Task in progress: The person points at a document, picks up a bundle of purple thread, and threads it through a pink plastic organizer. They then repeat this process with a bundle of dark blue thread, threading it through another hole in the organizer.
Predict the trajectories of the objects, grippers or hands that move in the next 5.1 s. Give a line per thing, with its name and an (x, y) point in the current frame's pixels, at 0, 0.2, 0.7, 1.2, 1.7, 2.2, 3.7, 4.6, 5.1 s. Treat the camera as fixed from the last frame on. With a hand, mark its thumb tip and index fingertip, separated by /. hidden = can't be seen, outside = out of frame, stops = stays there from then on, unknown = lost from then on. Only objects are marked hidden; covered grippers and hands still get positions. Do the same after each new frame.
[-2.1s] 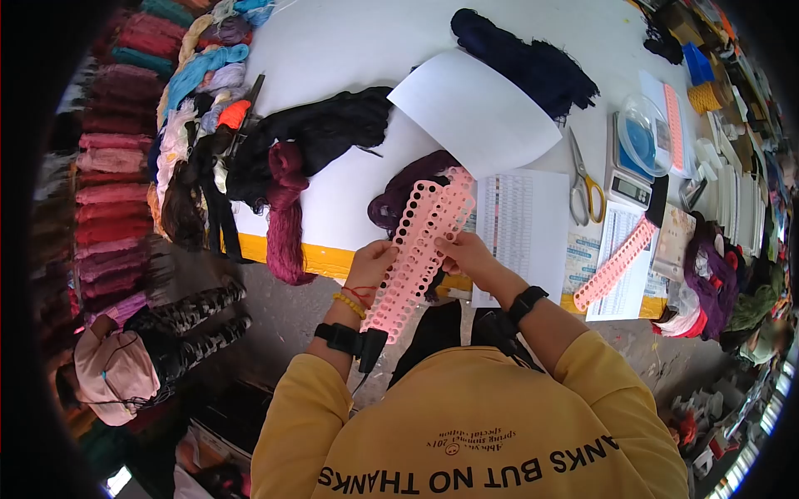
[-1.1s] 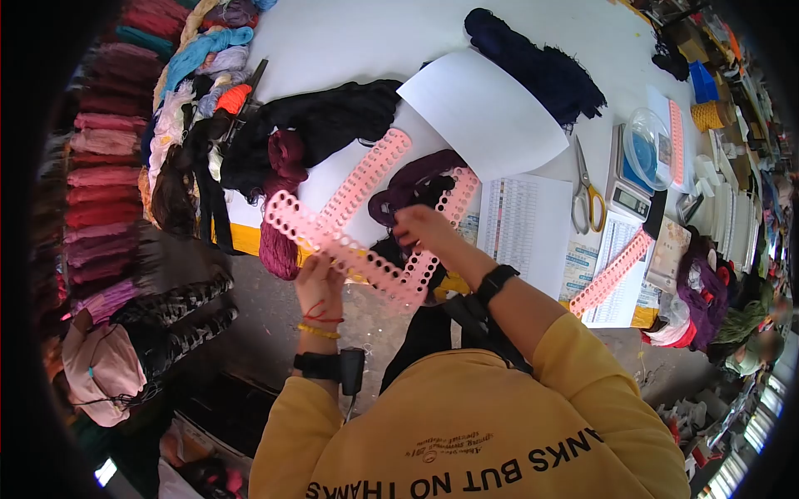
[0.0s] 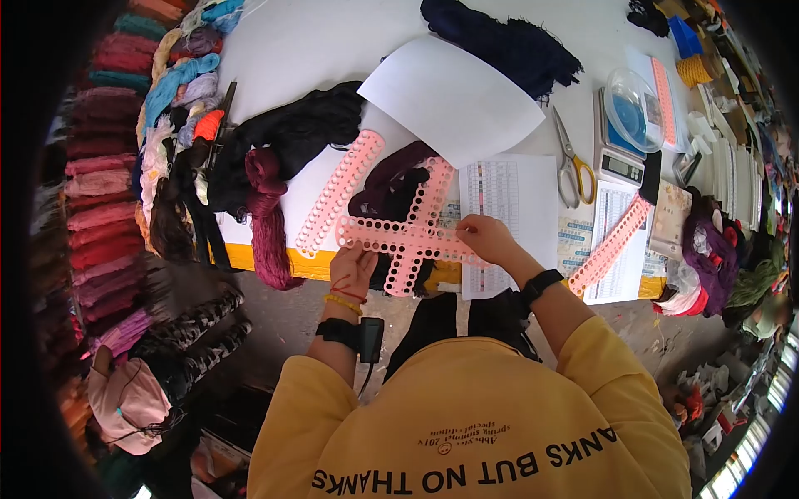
pink plastic thread organizer: (413, 241) (413, 240) (418, 240) (419, 238) (419, 240) (424, 243) (409, 264) stops
purple thread bundle: (268, 215) (268, 215) (268, 215) (268, 215) (268, 215) (268, 215) (264, 183) (172, 359) (120, 395)
left hand: (358, 241)/(360, 241) (362, 241)/(363, 241) (392, 238)/(390, 241) (394, 235)/(393, 240) (397, 237)/(391, 242) (395, 240)/(393, 244) (268, 211)/(253, 184) (171, 368)/(146, 370) (113, 374)/(99, 355)
right hand: (460, 233)/(462, 231) (461, 234)/(462, 230) (465, 250)/(464, 242) (488, 246)/(485, 219) (501, 247)/(508, 212) (503, 250)/(513, 210) (480, 252)/(488, 227) (169, 371)/(139, 350) (88, 425)/(77, 404)

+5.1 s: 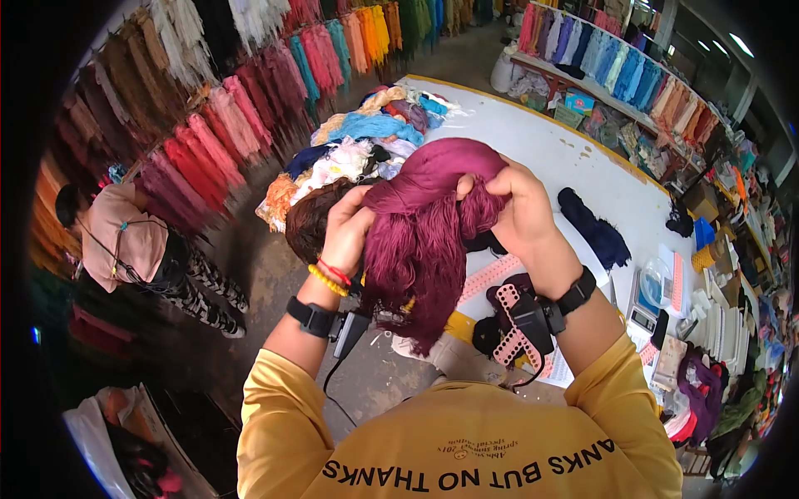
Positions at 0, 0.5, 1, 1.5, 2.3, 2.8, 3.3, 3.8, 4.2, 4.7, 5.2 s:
purple thread bundle: (424, 225) (419, 254) (372, 297) (422, 139) (432, 122) (346, 152) (359, 171) (486, 252) (509, 252) (488, 258) (449, 263)
left hand: (378, 215)/(387, 193) (353, 166)/(415, 172) (336, 109)/(447, 127) (453, 35)/(451, 58) outside outside (362, 50)/(371, 48) (515, 221)/(520, 222) (545, 261)/(557, 247) (515, 259)/(512, 266) (457, 219)/(461, 225)
right hand: (491, 186)/(465, 169) (405, 202)/(396, 194) (385, 251)/(366, 234) (408, 144)/(438, 83) (449, 255)/(443, 244) (549, 337)/(543, 346) (650, 342)/(642, 346) (621, 274)/(616, 282) (578, 241)/(567, 249) (588, 271)/(583, 279) (684, 267)/(680, 265)

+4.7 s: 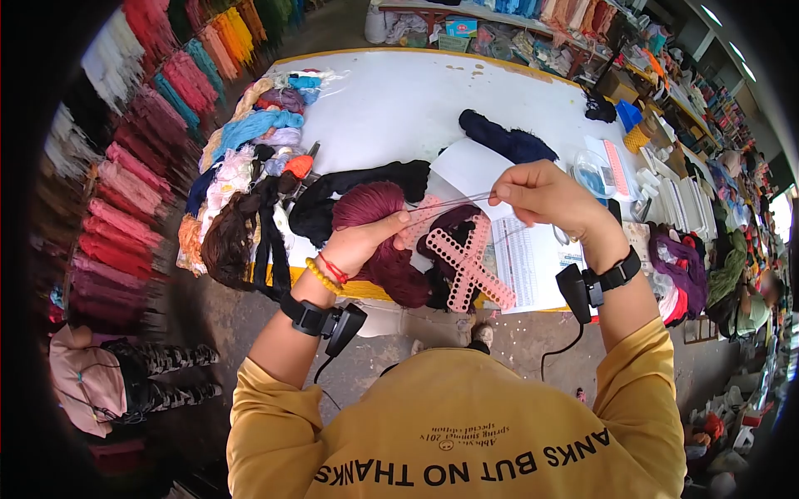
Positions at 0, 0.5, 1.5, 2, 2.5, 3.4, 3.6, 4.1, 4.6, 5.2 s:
purple thread bundle: (377, 225) (345, 244) (330, 97) (330, 108) (399, 191) (431, 252) (433, 250) (438, 248) (423, 249) (407, 250)
left hand: (406, 215)/(407, 223) (332, 194)/(340, 198) outside outside (357, 123)/(401, 115) (447, 245)/(455, 230) (447, 243)/(452, 228) (453, 245)/(458, 230) (440, 245)/(447, 229) (433, 247)/(431, 219)
right hand: (500, 197)/(498, 207) (621, 154)/(615, 152) (451, 139)/(439, 155) (437, 193)/(439, 170) (419, 236)/(419, 216) (449, 256)/(449, 259) (453, 254)/(456, 254) (460, 248)/(459, 250) (451, 257)/(446, 257) (447, 262)/(441, 262)

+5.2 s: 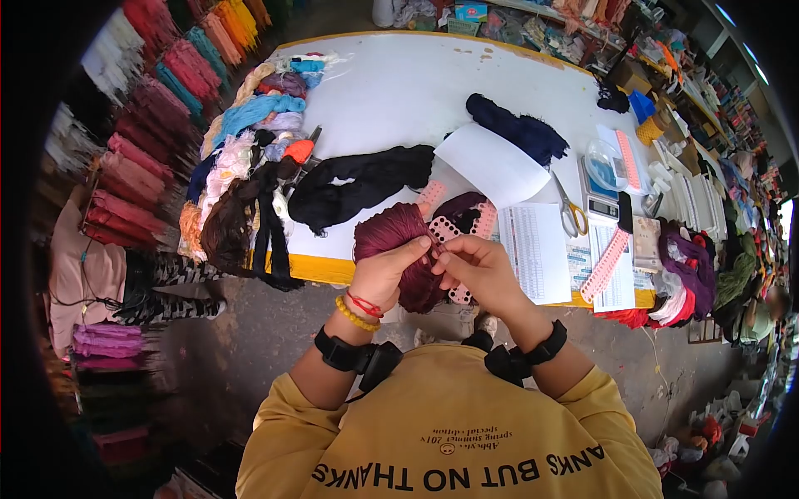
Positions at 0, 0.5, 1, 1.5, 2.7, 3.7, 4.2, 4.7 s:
purple thread bundle: (399, 243) (398, 243) (399, 243) (403, 240) (407, 240) (419, 246) (409, 239) (408, 238)
left hand: (427, 240)/(426, 209) (428, 244)/(426, 208) (429, 245)/(429, 212) (432, 241)/(432, 210) (434, 241)/(439, 220) (431, 234)/(449, 217) (434, 238)/(439, 213) (433, 238)/(441, 221)
right hand: (443, 257)/(437, 256) (444, 252)/(442, 250) (442, 254)/(438, 251) (450, 249)/(447, 245) (450, 246)/(447, 250) (455, 247)/(461, 250) (446, 257)/(447, 252) (456, 251)/(455, 248)

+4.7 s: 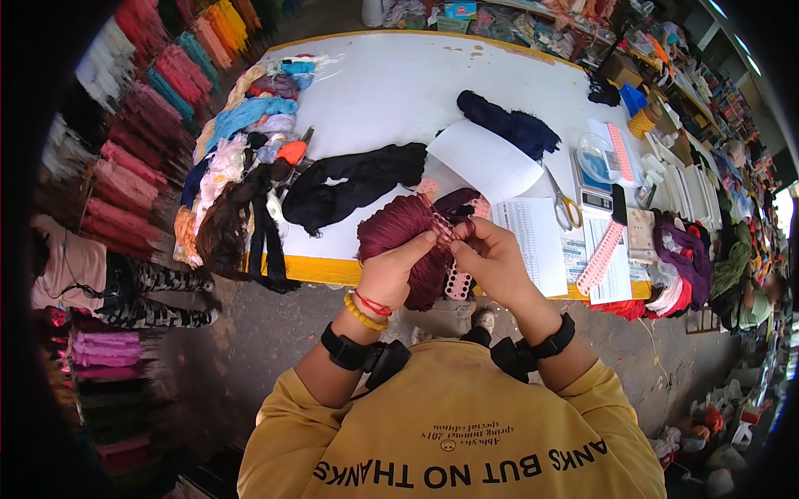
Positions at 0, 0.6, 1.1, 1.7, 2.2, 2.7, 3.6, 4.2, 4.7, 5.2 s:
purple thread bundle: (403, 233) (404, 235) (412, 247) (413, 245) (406, 238) (402, 235) (402, 237) (413, 249) (410, 239) (404, 237)
left hand: (429, 233)/(436, 215) (431, 232)/(437, 206) (409, 220)/(441, 216) (424, 224)/(445, 213) (432, 231)/(443, 223) (432, 227)/(442, 224) (432, 233)/(439, 223) (405, 213)/(440, 208) (427, 233)/(437, 218) (434, 234)/(434, 203)
right hand: (452, 246)/(450, 242) (448, 253)/(446, 250) (497, 216)/(468, 211) (449, 237)/(447, 241) (445, 241)/(442, 242) (443, 233)/(442, 242) (452, 227)/(454, 236) (441, 239)/(437, 231) (450, 243)/(450, 245) (452, 240)/(451, 240)

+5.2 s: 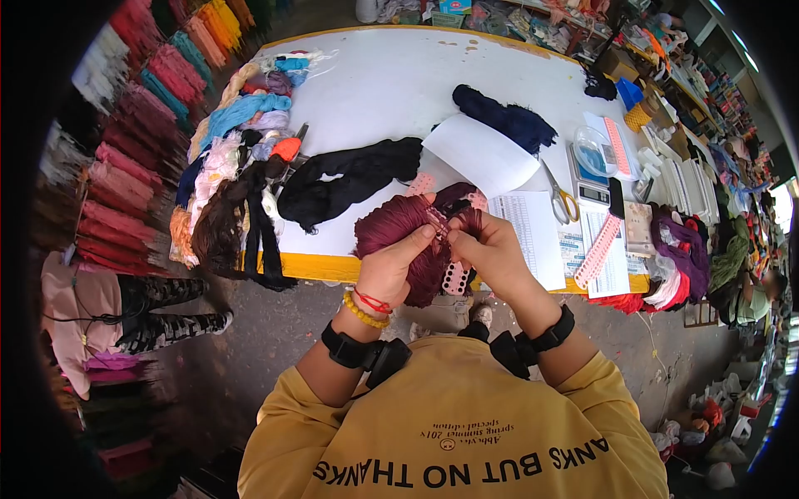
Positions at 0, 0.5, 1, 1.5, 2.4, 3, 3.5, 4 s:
purple thread bundle: (401, 232) (402, 232) (402, 245) (407, 239) (403, 234) (409, 237) (405, 248) (394, 234)
left hand: (431, 229)/(431, 198) (423, 238)/(430, 219) (402, 220)/(431, 227) (420, 217)/(445, 210) (418, 227)/(429, 221) (448, 239)/(449, 246) (394, 212)/(406, 218) (217, 218)/(222, 219)
right hand: (450, 235)/(448, 235) (450, 234)/(452, 235) (519, 201)/(494, 179) (436, 237)/(431, 228) (452, 229)/(448, 227) (455, 258)/(459, 245) (507, 213)/(508, 216) (664, 218)/(660, 220)

